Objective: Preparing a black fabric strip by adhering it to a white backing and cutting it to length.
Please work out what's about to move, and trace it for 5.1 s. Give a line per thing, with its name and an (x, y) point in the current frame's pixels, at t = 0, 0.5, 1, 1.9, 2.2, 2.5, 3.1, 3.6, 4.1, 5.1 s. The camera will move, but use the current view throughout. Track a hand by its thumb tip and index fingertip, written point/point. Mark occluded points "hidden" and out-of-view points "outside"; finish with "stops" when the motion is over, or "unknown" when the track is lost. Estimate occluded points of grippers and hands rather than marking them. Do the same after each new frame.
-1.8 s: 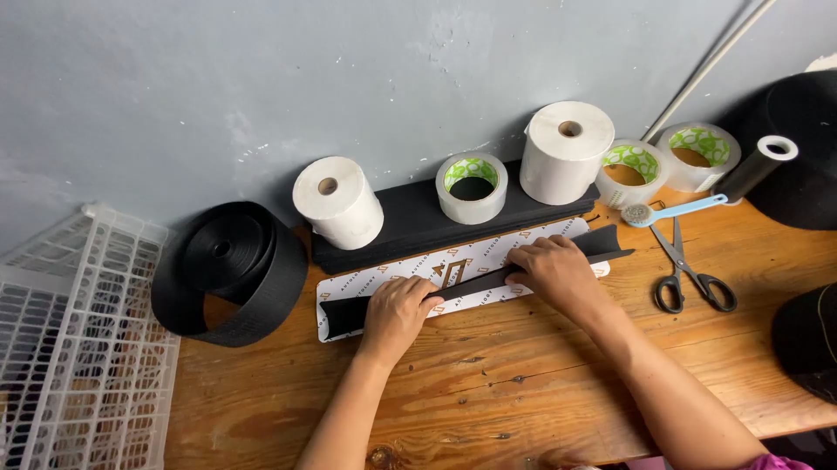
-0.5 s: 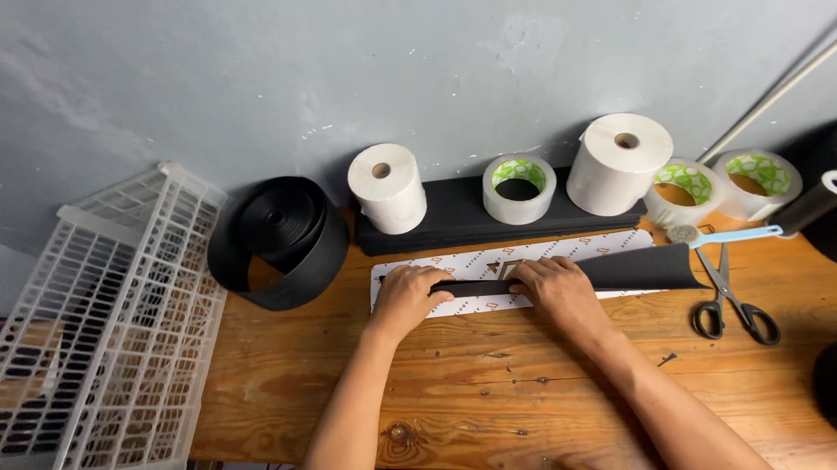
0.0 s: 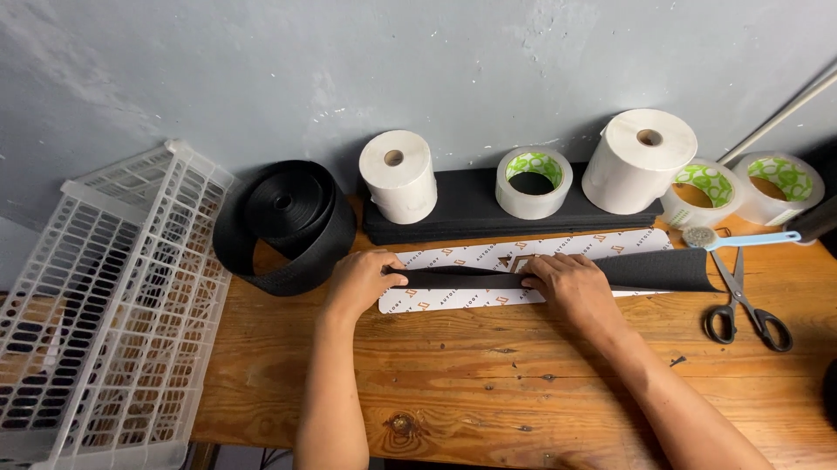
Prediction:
black fabric strip: (536, 278) (537, 276) (514, 287) (507, 274) (527, 290) (509, 279) (509, 273) (516, 284) (516, 282) (515, 277)
left hand: (401, 281)/(404, 267) (479, 311)/(478, 245) (481, 297)/(477, 290) (470, 286)/(466, 278) (480, 292)/(483, 280) (467, 286)/(463, 279) (459, 286)/(457, 278) (476, 294)/(479, 281) (462, 315)/(468, 253) (484, 315)/(482, 257)
right hand: (528, 280)/(531, 274) (521, 278)/(520, 278) (528, 286)/(533, 276) (580, 306)/(591, 244) (508, 308)/(509, 268) (560, 279)/(562, 265) (612, 295)/(620, 236) (529, 294)/(529, 276) (538, 303)/(527, 260) (524, 285)/(520, 260)

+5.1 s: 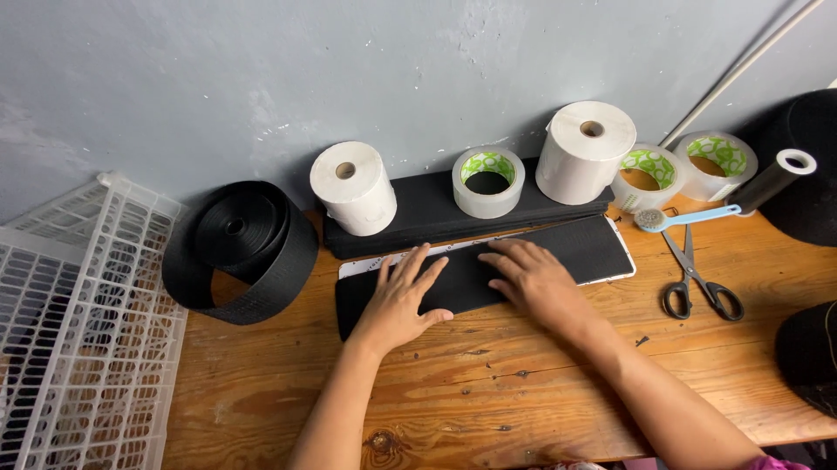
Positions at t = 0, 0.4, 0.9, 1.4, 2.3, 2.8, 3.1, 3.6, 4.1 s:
clear tape roll with green core: (488, 181) (488, 181) (488, 181) (488, 181) (488, 181) (488, 181) (488, 181) (489, 183) (524, 348)
left hand: (454, 317)/(445, 259) (462, 314)/(461, 268) (460, 316)/(460, 270) (452, 319)/(448, 266) (453, 330)/(452, 270) (444, 323)/(440, 262) (445, 320)/(447, 267) (448, 315)/(450, 274) (443, 302)/(444, 264)
right hand: (490, 283)/(483, 258) (471, 333)/(474, 268) (543, 278)/(546, 243) (548, 266)/(560, 233) (527, 309)/(522, 263) (522, 317)/(514, 268) (514, 273)/(515, 231) (502, 214)/(505, 192) (568, 365)/(557, 349)

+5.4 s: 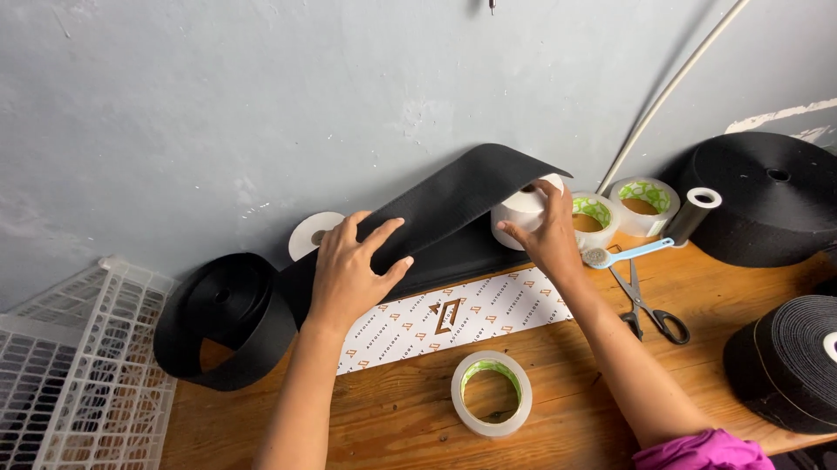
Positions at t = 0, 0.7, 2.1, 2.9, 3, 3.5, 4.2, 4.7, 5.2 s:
black fabric strip: (421, 215) (419, 226) (427, 249) (426, 245) (425, 244) (430, 246) (423, 247) (427, 249) (433, 250)
large white label roll: (526, 211) (532, 220) (606, 187) (549, 198) (539, 200) (535, 201) stops
left hand: (407, 260)/(398, 222) (396, 267)/(394, 244) (414, 280)/(417, 261) (402, 278)/(410, 254) (403, 278)/(411, 254) (408, 276)/(415, 253) (358, 273)/(361, 226) (315, 286)/(285, 244) (331, 295)/(288, 248)
right hand: (495, 223)/(535, 180) (520, 222)/(542, 191) (615, 188)/(636, 164) (534, 207)/(557, 177) (521, 211)/(543, 180) (512, 214)/(536, 183) (508, 222)/(529, 174) (415, 289)/(400, 256) (409, 287)/(399, 255)

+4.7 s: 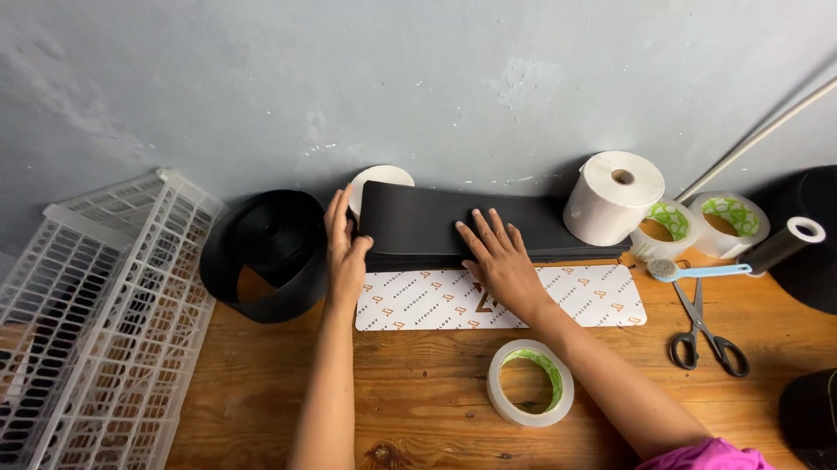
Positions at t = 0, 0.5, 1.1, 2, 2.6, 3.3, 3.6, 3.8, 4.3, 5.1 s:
smaller white label roll: (381, 183) (376, 191) (380, 208) (379, 210) (341, 205) (324, 201) (334, 199) (359, 204) (384, 209) (384, 208)
left hand: (369, 239)/(347, 189) (381, 251)/(347, 194) (420, 233)/(340, 191) (410, 230)/(351, 202) (379, 223)/(307, 210) (366, 215)/(272, 213) (375, 215)/(281, 207) (396, 223)/(321, 205) (415, 229)/(358, 204) (408, 245)/(345, 199)
right hand: (465, 263)/(458, 225) (459, 259)/(455, 224) (461, 243)/(453, 218) (458, 246)/(452, 218) (456, 245)/(449, 220) (456, 246)/(448, 222) (456, 245)/(447, 222) (456, 245)/(447, 225) (452, 248)/(441, 231) (454, 254)/(449, 224)

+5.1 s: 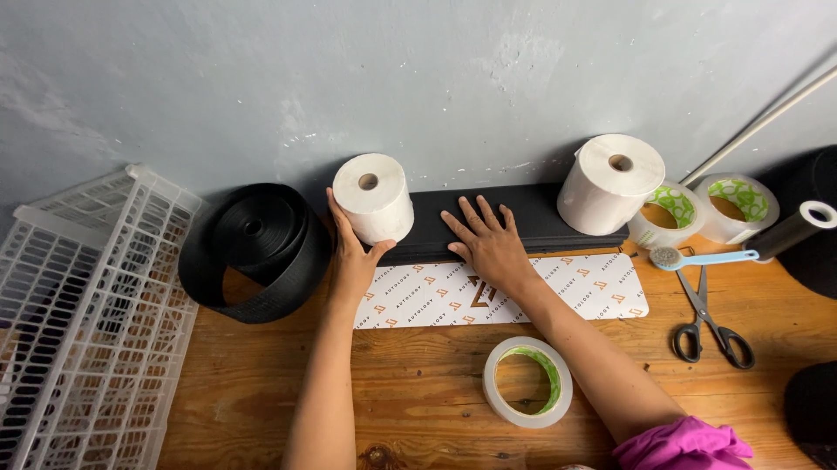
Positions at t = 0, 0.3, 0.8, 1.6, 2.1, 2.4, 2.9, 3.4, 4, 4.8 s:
left hand: (398, 238)/(330, 191) (399, 240)/(330, 203) (446, 272)/(445, 231) (354, 240)/(343, 217) (353, 232)/(336, 224) (352, 234)/(337, 219) (356, 231)/(350, 217) (357, 232)/(351, 217) (354, 234)/(345, 218) (379, 237)/(355, 216)
right hand: (447, 246)/(442, 214) (457, 243)/(455, 211) (474, 315)/(465, 280) (509, 425)/(473, 345) (489, 291)/(491, 245) (509, 249)/(500, 211) (510, 249)/(512, 206) (510, 250)/(519, 202) (613, 235)/(625, 238) (509, 362)/(496, 322)

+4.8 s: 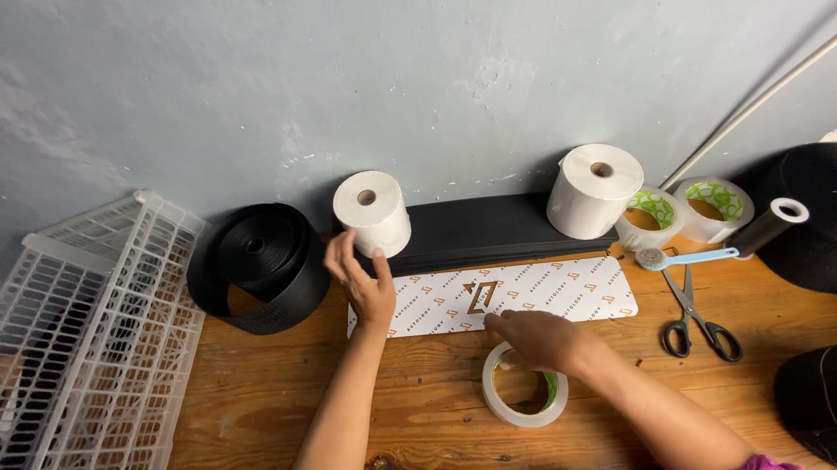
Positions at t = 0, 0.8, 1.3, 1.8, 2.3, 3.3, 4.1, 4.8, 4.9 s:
clear tape roll with green core: (524, 383) (500, 239) (487, 217) (475, 218) stops
white logo-patterned backing card: (489, 298) (489, 298) (489, 298) (489, 298) (489, 298) (491, 322) stops
left hand: (374, 251)/(351, 231) (435, 276)/(446, 267) (446, 285)/(460, 263) (446, 286)/(461, 264) (441, 281)/(456, 268) (455, 302)/(458, 282) stops
right hand: (505, 366)/(491, 329) (526, 247)/(526, 215) (501, 249)/(502, 218) (499, 248)/(493, 216) (504, 277)/(496, 259) (502, 320)/(497, 296) (537, 292)/(531, 279) (522, 217)/(524, 210) (520, 219)/(521, 214)

